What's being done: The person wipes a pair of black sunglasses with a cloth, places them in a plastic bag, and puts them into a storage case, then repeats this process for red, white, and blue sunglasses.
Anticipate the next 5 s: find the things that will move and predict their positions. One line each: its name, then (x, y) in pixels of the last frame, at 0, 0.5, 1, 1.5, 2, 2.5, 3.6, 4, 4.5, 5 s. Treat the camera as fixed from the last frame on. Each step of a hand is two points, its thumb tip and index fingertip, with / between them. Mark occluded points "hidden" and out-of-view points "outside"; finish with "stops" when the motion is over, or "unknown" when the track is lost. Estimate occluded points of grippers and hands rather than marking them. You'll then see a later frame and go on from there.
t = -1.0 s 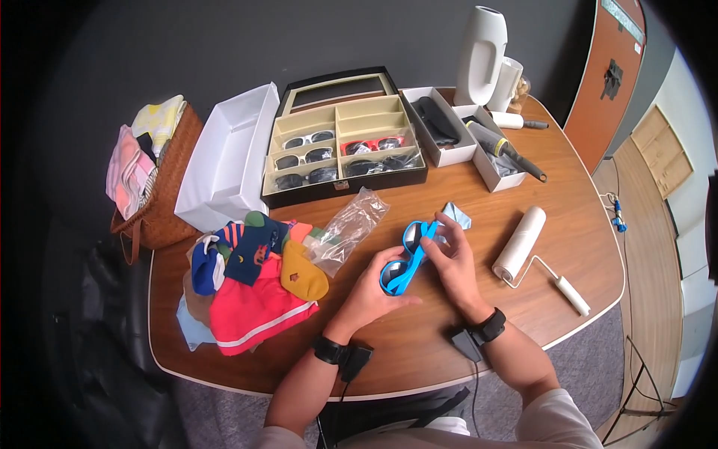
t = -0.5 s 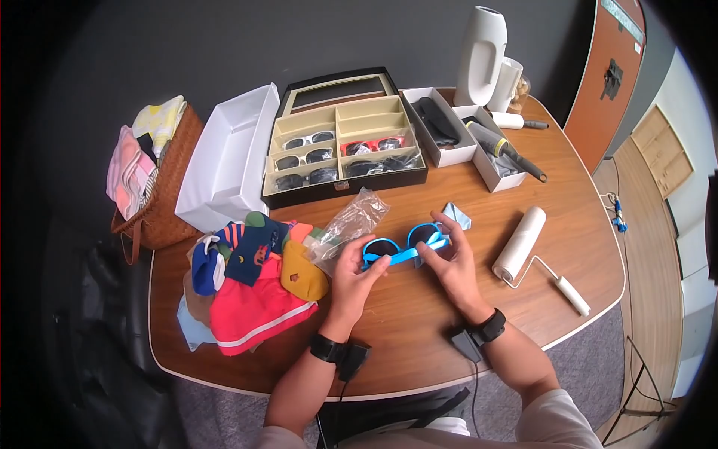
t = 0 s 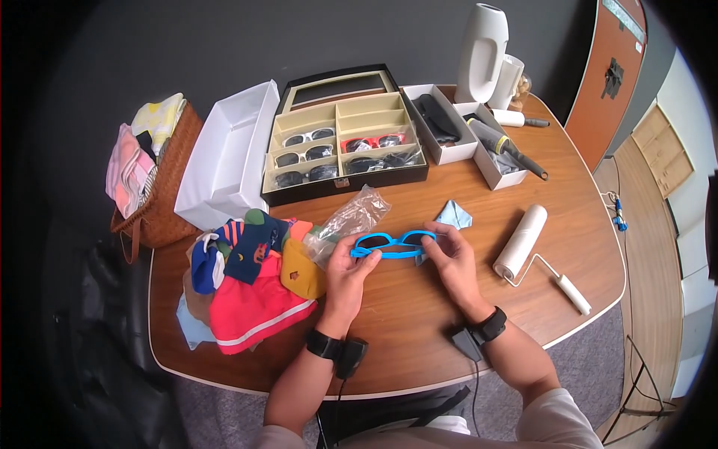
blue sunglasses: (395, 245) (390, 257) (401, 243) (401, 242) (406, 245) (391, 232) (409, 247) (401, 236) (401, 246) (445, 208)
light blue cleaning cloth: (453, 217) (453, 217) (453, 217) (453, 217) (453, 217) (439, 236) (431, 236) (458, 216) stops
clear plastic bag: (348, 223) (348, 223) (348, 223) (348, 223) (348, 223) (348, 223) (348, 223) (348, 223) (348, 223) (358, 234)
left hand: (377, 254)/(368, 234) (368, 256)/(362, 244) (367, 251)/(367, 221) (363, 244)/(371, 226) (377, 250)/(378, 239) (369, 248)/(365, 240) (386, 260)/(382, 249) (372, 250)/(371, 242) (362, 245)/(376, 244) (392, 236)/(363, 197)
right hand: (424, 240)/(427, 225) (415, 250)/(410, 240) (427, 242)/(428, 217) (433, 235)/(433, 214) (433, 233)/(435, 212) (441, 237)/(443, 227) (426, 234)/(428, 226) (446, 230)/(460, 198) (427, 249)/(427, 224) (472, 210)/(469, 211)

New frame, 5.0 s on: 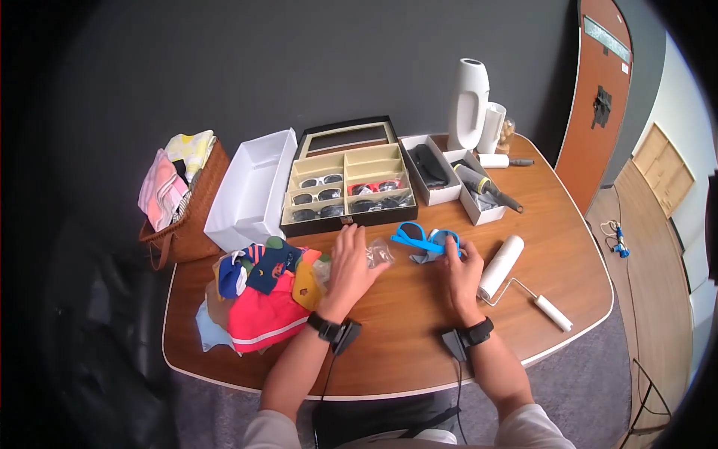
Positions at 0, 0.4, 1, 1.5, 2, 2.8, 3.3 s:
blue sunglasses: (426, 239) (431, 243) (418, 264) (387, 278) (402, 282) (373, 276) (367, 267)
clear plastic bag: (357, 259) (356, 266) (365, 280) (378, 276) (408, 278) (380, 275) (374, 265)
left hand: (384, 261)/(361, 230) (389, 275)/(378, 244) (407, 280)/(406, 255) (410, 289)/(412, 262) (392, 304)/(387, 264) (354, 269)/(363, 266) (343, 263)/(353, 260)
right hand: (448, 240)/(447, 241) (455, 238)/(455, 239) (426, 251)/(429, 246) (409, 271)/(407, 260) (429, 260)/(419, 249) (411, 261)/(410, 248) (400, 238)/(406, 238)

